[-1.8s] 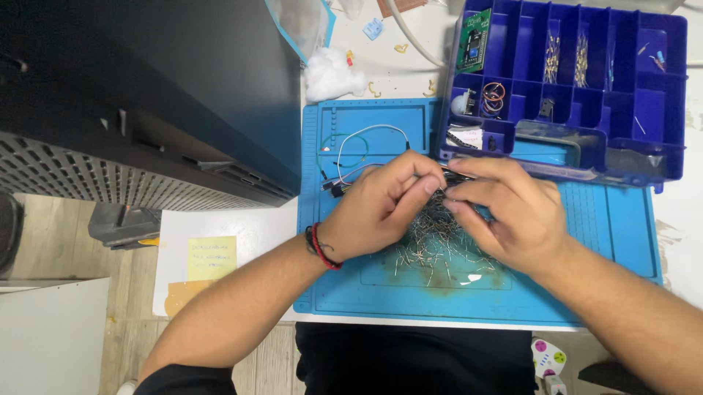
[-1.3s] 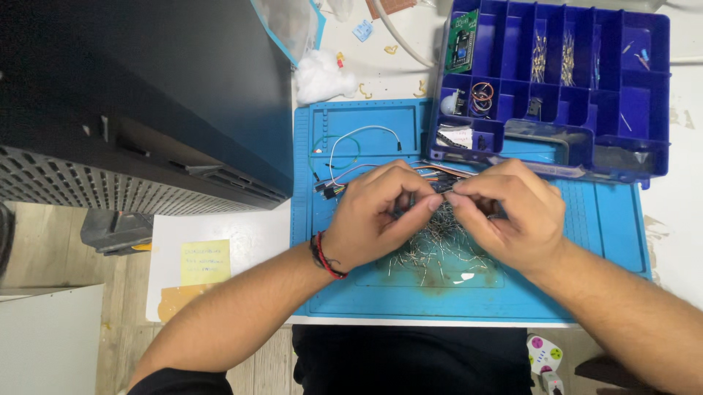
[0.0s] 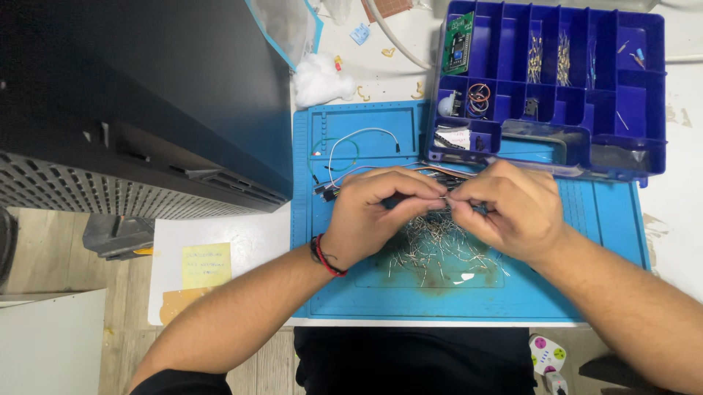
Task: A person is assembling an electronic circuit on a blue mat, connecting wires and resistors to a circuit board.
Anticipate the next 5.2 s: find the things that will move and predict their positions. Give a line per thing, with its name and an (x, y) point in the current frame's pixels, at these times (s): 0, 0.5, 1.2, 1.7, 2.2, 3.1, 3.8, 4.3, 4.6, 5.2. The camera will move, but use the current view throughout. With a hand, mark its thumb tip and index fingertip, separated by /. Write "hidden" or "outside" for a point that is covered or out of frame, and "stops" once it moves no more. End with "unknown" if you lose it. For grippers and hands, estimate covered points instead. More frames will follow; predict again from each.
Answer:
small wire-lead component: (445, 197) (442, 201) (443, 197) (442, 203) (444, 197) (443, 196) (445, 192) (442, 189) (510, 118) (616, 51)
left hand: (445, 205)/(440, 198) (443, 205)/(436, 203) (443, 206)/(432, 196) (438, 209)/(432, 209) (435, 202)/(448, 199) (434, 196)/(445, 196) (432, 194)/(438, 190) (423, 189)/(428, 183) (424, 172)/(411, 137) (415, 169)/(421, 150)
right hand: (448, 192)/(453, 196) (450, 198)/(451, 194) (454, 189)/(457, 190) (453, 194)/(451, 195) (450, 191)/(451, 192) (450, 194)/(449, 193) (454, 186)/(456, 183) (451, 190)/(455, 185) (525, 112)/(534, 124) (617, 57)/(619, 54)

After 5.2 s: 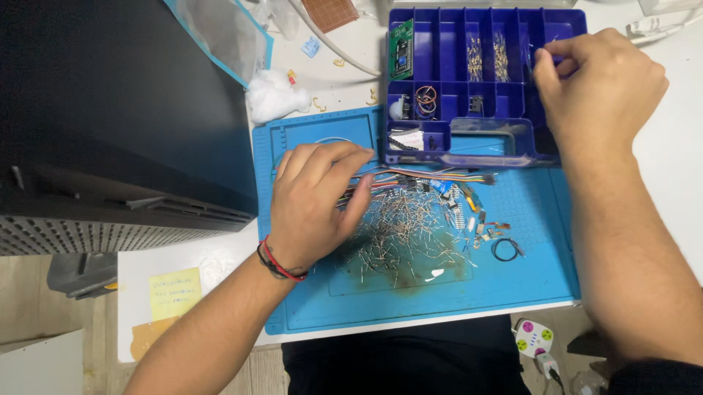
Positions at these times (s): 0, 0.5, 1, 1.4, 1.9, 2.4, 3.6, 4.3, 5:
rainbow ribbon jumper cable bundle: (401, 178) (401, 178) (372, 185) (380, 182) (379, 179) (379, 179) (378, 191) (376, 168) (379, 177)
left hand: (367, 175)/(370, 156) (261, 143)/(270, 117) (350, 186)/(345, 188) (357, 199)/(346, 193) (336, 187)/(340, 196) (340, 188)/(347, 188) (360, 201)/(349, 202) (322, 177)/(342, 171) (324, 178)/(330, 181)
right hand: (547, 51)/(549, 48) (478, 132)/(479, 107) (389, 232)/(393, 212) (398, 213)/(417, 206) (401, 202)/(427, 194) (398, 211)/(407, 197) (399, 196)/(396, 183) (402, 179)/(449, 160) (395, 220)/(441, 227)

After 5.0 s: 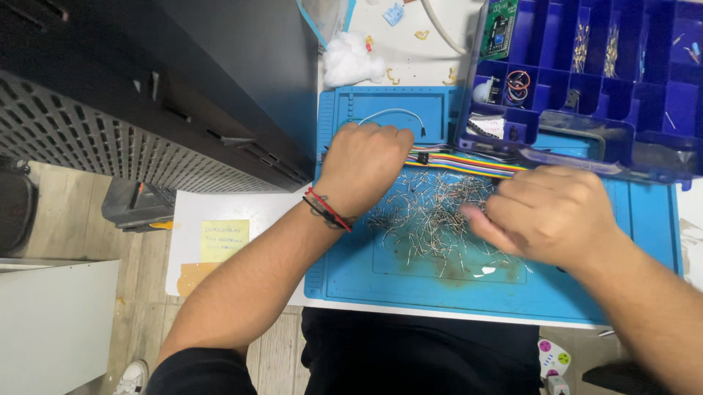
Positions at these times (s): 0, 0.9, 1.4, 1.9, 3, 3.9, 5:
rainbow ribbon jumper cable bundle: (446, 160) (448, 154) (452, 155) (449, 155) (443, 161) (470, 154) (471, 157)
pile of clipped wire leads: (437, 215) (419, 218) (418, 219) (426, 215) (455, 212) (451, 215) (451, 215)
left hand: (387, 153)/(393, 157) (392, 152)/(395, 152) (393, 153)/(394, 153) (387, 151)/(392, 153) (393, 160)/(400, 152) (422, 165)/(404, 158) (415, 164)/(417, 162)
right hand: (465, 206)/(515, 222) (414, 270)/(409, 190) (413, 270)/(417, 185) (425, 254)/(440, 174) (361, 273)/(367, 200) (493, 243)/(514, 170) (509, 233)/(522, 199)

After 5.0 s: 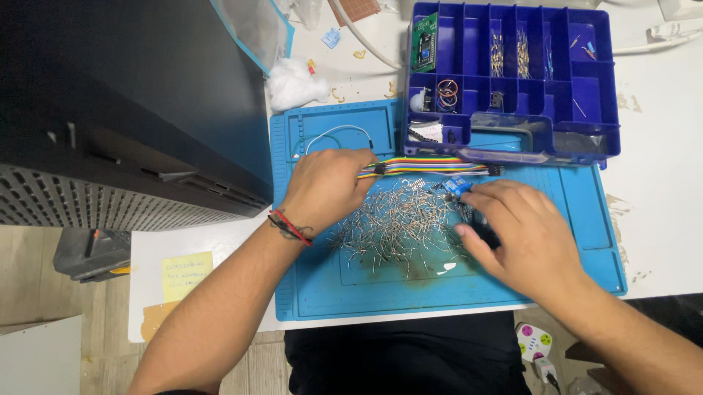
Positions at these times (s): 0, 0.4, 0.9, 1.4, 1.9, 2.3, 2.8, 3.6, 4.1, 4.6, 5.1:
white jumper wire: (328, 131) (328, 131) (328, 131) (328, 131) (328, 131) (328, 131) (339, 130) (410, 174) (463, 156) (576, 67) (552, 88)
rainbow ribbon jumper cable bundle: (402, 166) (402, 164) (399, 167) (400, 165) (376, 167) (385, 156) stops
small blue module: (456, 187) (435, 190) (436, 202) (430, 201) (426, 194) stops
left hand: (367, 176)/(369, 174) (372, 175)/(372, 169) (380, 181)/(364, 173) (380, 182)/(364, 170) (376, 172)/(347, 160) (343, 160)/(324, 162) (315, 156)/(324, 159) (405, 195)/(413, 190) (370, 158)/(386, 145) (359, 157)/(361, 149) (346, 160)/(337, 166)
right hand: (458, 230)/(465, 197) (428, 263)/(429, 197) (440, 265)/(444, 195) (419, 260)/(424, 190) (421, 220)/(424, 191) (425, 198)/(444, 211) (435, 189)/(457, 212) (436, 187)/(436, 183) (526, 149)/(528, 162) (634, 157)/(604, 162) (632, 151)/(609, 138)

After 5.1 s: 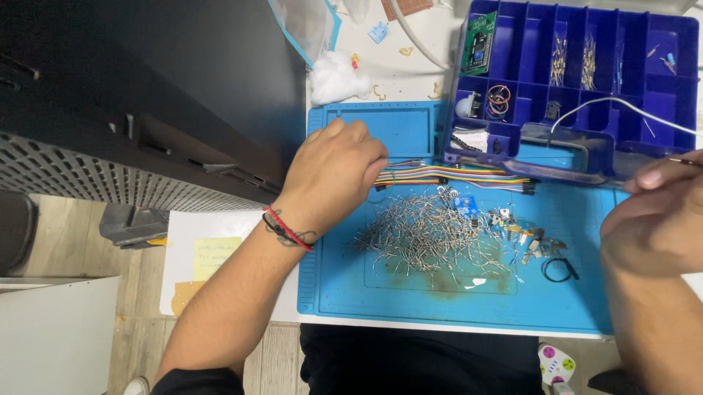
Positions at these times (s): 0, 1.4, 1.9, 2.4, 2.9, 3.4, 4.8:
white jumper wire: (623, 102) (439, 187) (520, 201) (470, 196) (479, 203) (473, 213) (467, 195)
left hand: (384, 161)/(374, 166) (401, 169)/(419, 153) (465, 242)/(480, 238) (453, 198)/(470, 179) (464, 214)/(481, 211) (466, 231)/(474, 218) (452, 197)/(458, 188)
right hand: outside/(682, 162) (491, 228)/(457, 222) (562, 162)/(540, 160) (472, 205)/(468, 202) (480, 200)/(467, 198) (482, 212)/(472, 208) (474, 197)/(467, 195)

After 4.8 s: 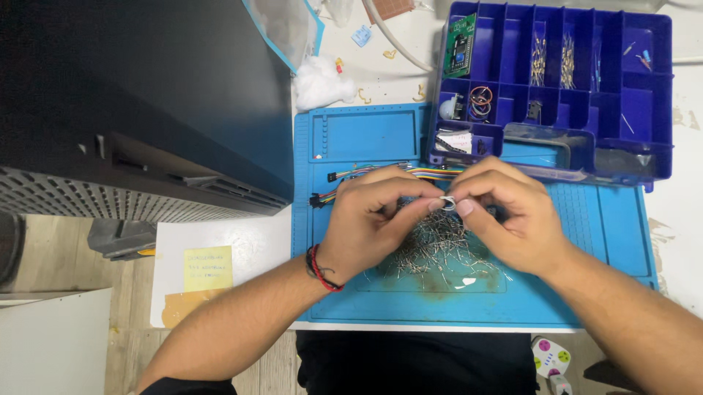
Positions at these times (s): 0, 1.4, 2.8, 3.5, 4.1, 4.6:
white jumper wire: (448, 202) (451, 206) (474, 109) (492, 101) stops
pile of clipped wire leads: (433, 242) (433, 242) (433, 242) (433, 242) (472, 249) (443, 230)
left hand: (435, 202)/(440, 194) (438, 210)/(451, 202) (411, 172)/(414, 166) (464, 277)/(470, 247) (444, 273)/(455, 250) (415, 252)/(398, 243)
right hand: (458, 201)/(451, 200) (460, 197)/(463, 197) (475, 112)/(478, 98) (552, 247)/(557, 214) (507, 263)/(509, 223) (467, 295)/(468, 249)

